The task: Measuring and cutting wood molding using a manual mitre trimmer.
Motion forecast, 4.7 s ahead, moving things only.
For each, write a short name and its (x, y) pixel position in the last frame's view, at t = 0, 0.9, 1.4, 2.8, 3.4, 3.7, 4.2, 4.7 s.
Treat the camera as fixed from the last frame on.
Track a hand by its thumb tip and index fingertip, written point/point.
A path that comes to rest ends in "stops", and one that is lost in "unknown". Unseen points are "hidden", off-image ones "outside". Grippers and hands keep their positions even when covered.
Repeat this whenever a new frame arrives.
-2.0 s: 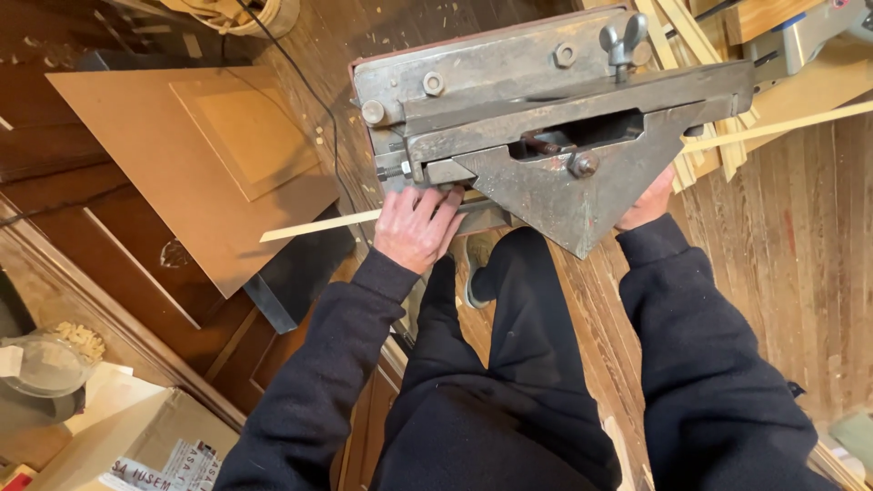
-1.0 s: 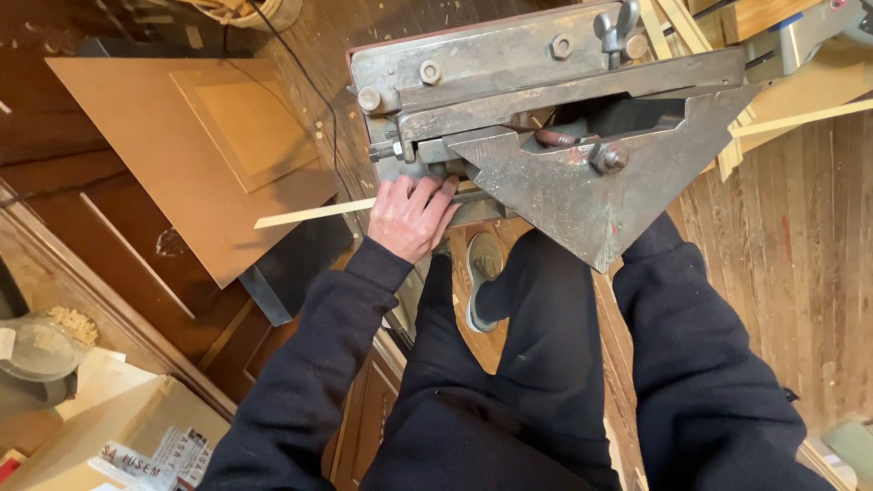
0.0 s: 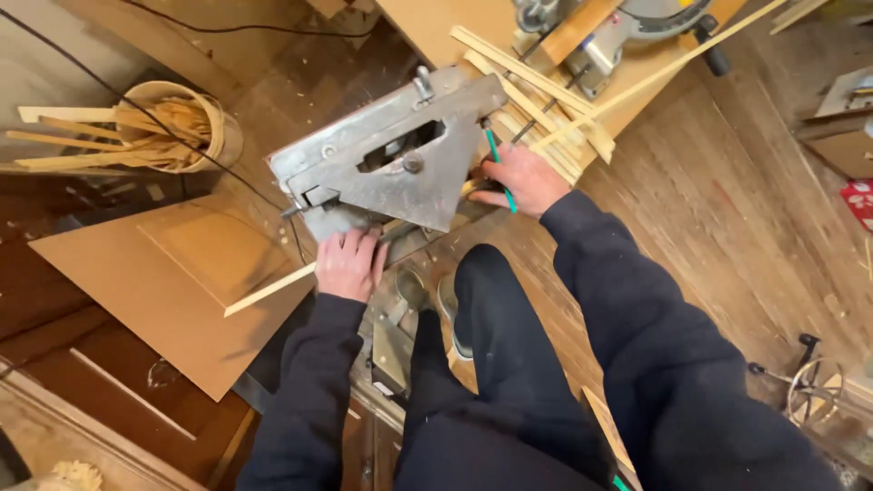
green pencil: (501, 170) (686, 176) (760, 156) (612, 113) (700, 97) (727, 87) (608, 117) (578, 137)
long wood molding strip: (641, 86) (699, 121) (752, 110) (650, 73) (707, 67) (720, 63) (636, 66) (617, 74)
right hand: (481, 193)/(498, 171) (661, 170)/(661, 167) (724, 152)/(728, 146) (595, 123)/(598, 118) (675, 101)/(664, 86) (690, 93)/(683, 86) (591, 112)/(588, 110) (565, 145)/(556, 128)

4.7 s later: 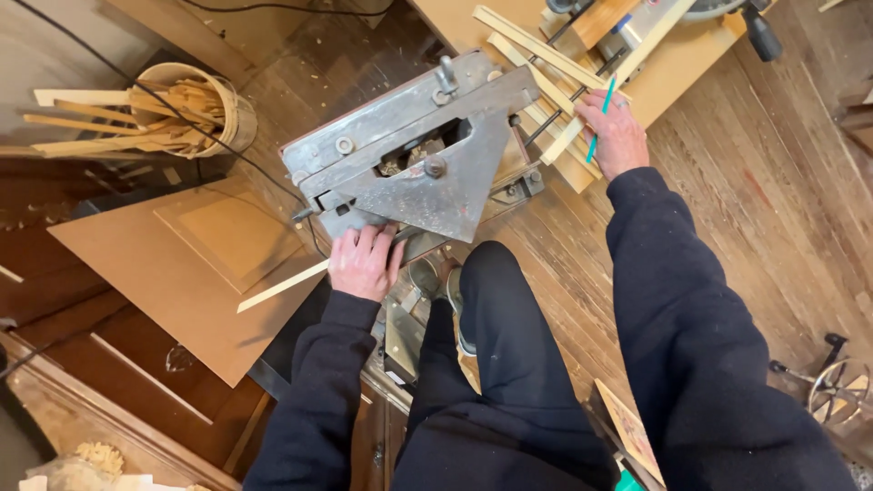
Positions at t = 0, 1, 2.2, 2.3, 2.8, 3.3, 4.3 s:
green pencil: (600, 120) (544, 139) (545, 141) (541, 151) (541, 157) (542, 162) hidden
long wood molding strip: (644, 50) (610, 69) (610, 71) (611, 71) (616, 70) (612, 62) (613, 57)
left hand: (400, 238)/(391, 222) (397, 248)/(386, 235) (397, 255)/(387, 247) (396, 257)/(386, 254) (392, 256)/(383, 243) stops
right hand: (586, 129)/(576, 111) (531, 129)/(520, 127) (534, 133)/(530, 148) (523, 135)/(524, 136) (517, 165)/(531, 146) (531, 144)/(530, 143) (532, 140)/(526, 136)

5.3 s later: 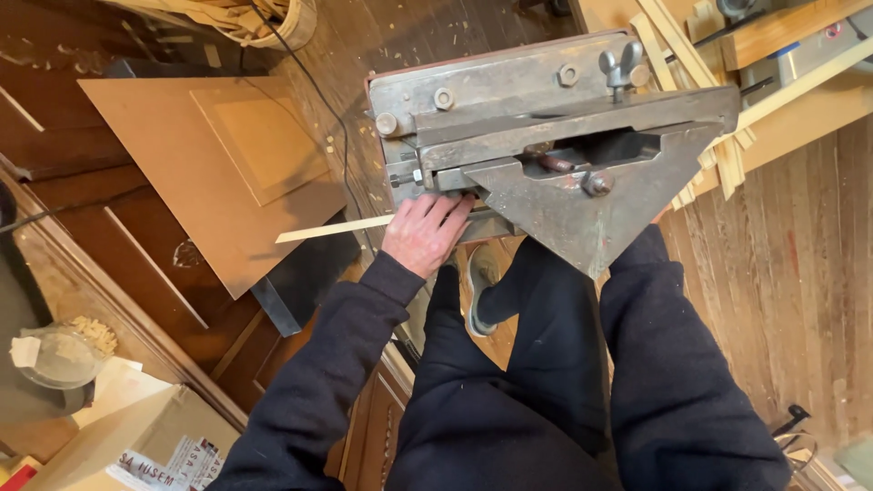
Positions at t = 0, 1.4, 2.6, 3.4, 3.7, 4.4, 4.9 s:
right hand: (631, 150)/(630, 147) (625, 156)/(631, 154) (644, 159)/(625, 154) (620, 164)/(598, 150) (625, 156)/(632, 159) (588, 164)/(581, 159) (610, 158)/(596, 156)

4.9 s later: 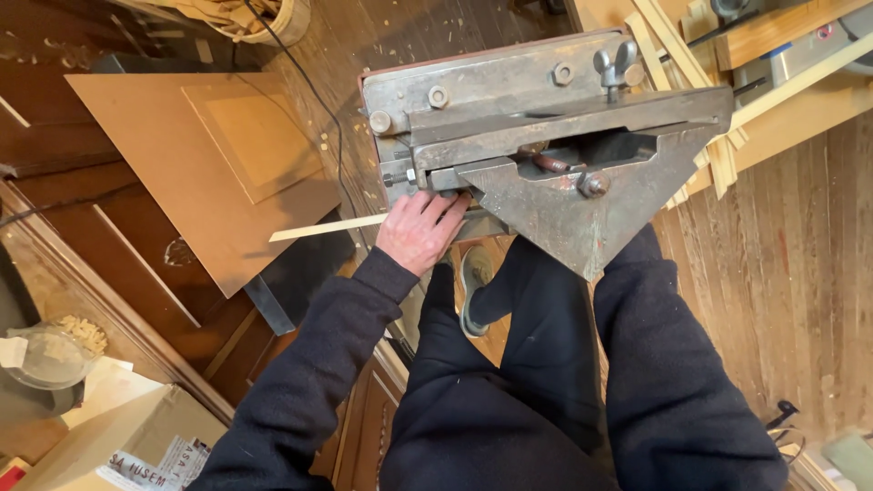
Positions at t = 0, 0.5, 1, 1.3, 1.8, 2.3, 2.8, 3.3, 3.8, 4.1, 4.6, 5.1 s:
green pencil: hidden hidden (644, 173) (675, 137) (646, 153) (710, 85) (688, 39) outside outside outside outside (774, 259)
long wood molding strip: (799, 82) (798, 81) (792, 93) (794, 90) outside stops
short mitred wood molding piece: (370, 220) (369, 221) (370, 219) (372, 214) (362, 220) (359, 290) (389, 336) (447, 485) outside hidden outside outside
short mitred wood molding piece: (682, 55) (682, 55) (682, 55) (682, 55) (682, 55) (668, 65) (648, 30) outside outside outside outside outside
left hand: (456, 217)/(466, 194) (456, 221)/(463, 195) (458, 220)/(466, 197) (464, 216)/(468, 193) (456, 213)/(452, 199) (412, 287)/(421, 268) (398, 358)/(396, 329) (449, 441)/(481, 397) unknown
right hand: (611, 153)/(597, 151) (639, 155)/(617, 153) (643, 153)/(637, 149) (631, 148)/(636, 144) (646, 129)/(635, 123) (686, 94)/(702, 69) (659, 58)/(672, 47) outside outside outside (738, 332)/(804, 283) (668, 271)/(690, 223)

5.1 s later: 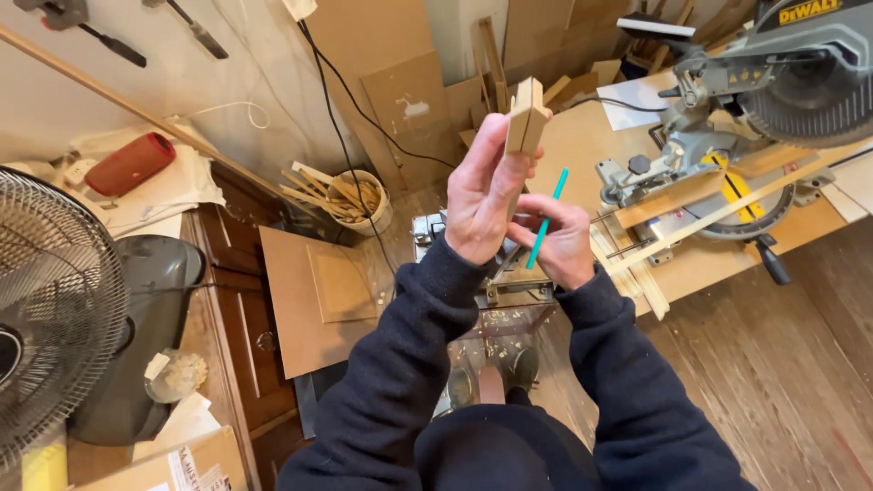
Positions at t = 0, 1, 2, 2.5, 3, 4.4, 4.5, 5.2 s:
green pencil: (547, 220) (547, 220) (849, 464) (866, 436) (771, 300) outside (854, 370) (800, 456)
long wood molding strip: (757, 195) (757, 195) (757, 195) (757, 195) (757, 195) (773, 331) (756, 347) (705, 412)
short mitred wood molding piece: (517, 143) (486, 151) (699, 355) (656, 282) hidden hidden hidden hidden
short mitred wood molding piece: (533, 136) (505, 180) (802, 401) (805, 386) (687, 332) (740, 410) (745, 422) (752, 455)
left hand: (520, 156)/(534, 125) (545, 87)/(531, 52) (712, 363)/(700, 362) (684, 293)/(653, 288) (699, 333)/(691, 320) (786, 446)/(815, 425) (792, 462)/(811, 443) outside
right hand: (506, 227)/(508, 205) (505, 223)/(513, 197) (807, 449)/(811, 436) (830, 431)/(828, 416) (747, 310)/(748, 291) (825, 372)/(813, 337) (805, 391)/(794, 359) (752, 470)/(742, 453)

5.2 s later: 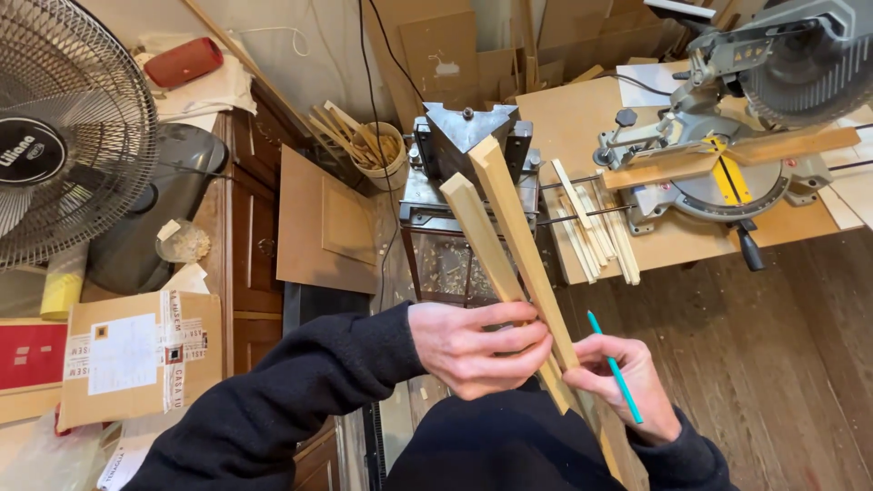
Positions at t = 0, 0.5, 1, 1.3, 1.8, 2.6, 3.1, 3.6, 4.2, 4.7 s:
green pencil: (614, 367) (612, 381) (608, 390) (607, 391) (604, 392) (605, 395) stops
long wood molding strip: (562, 341) (557, 340) (541, 336) stops
short mitred wood molding piece: (507, 289) (503, 292) (487, 313) (474, 321) (463, 327) (461, 334) (459, 338) (459, 333) (459, 337) (465, 340)
left hand: (515, 366)/(534, 346) (523, 368)/(542, 358) (443, 250)/(452, 195) (436, 266)/(456, 211) (430, 272)/(448, 208) (427, 278)/(445, 212) (425, 281)/(444, 217) (423, 273)/(453, 220) (423, 280)/(444, 215) (403, 277)/(436, 212)
right hand: (568, 375)/(565, 360) (566, 385)/(564, 369) (561, 387)/(558, 370) (562, 392)/(559, 376) (565, 399)/(559, 393) (563, 402)/(557, 398) (561, 401)/(554, 394) stops

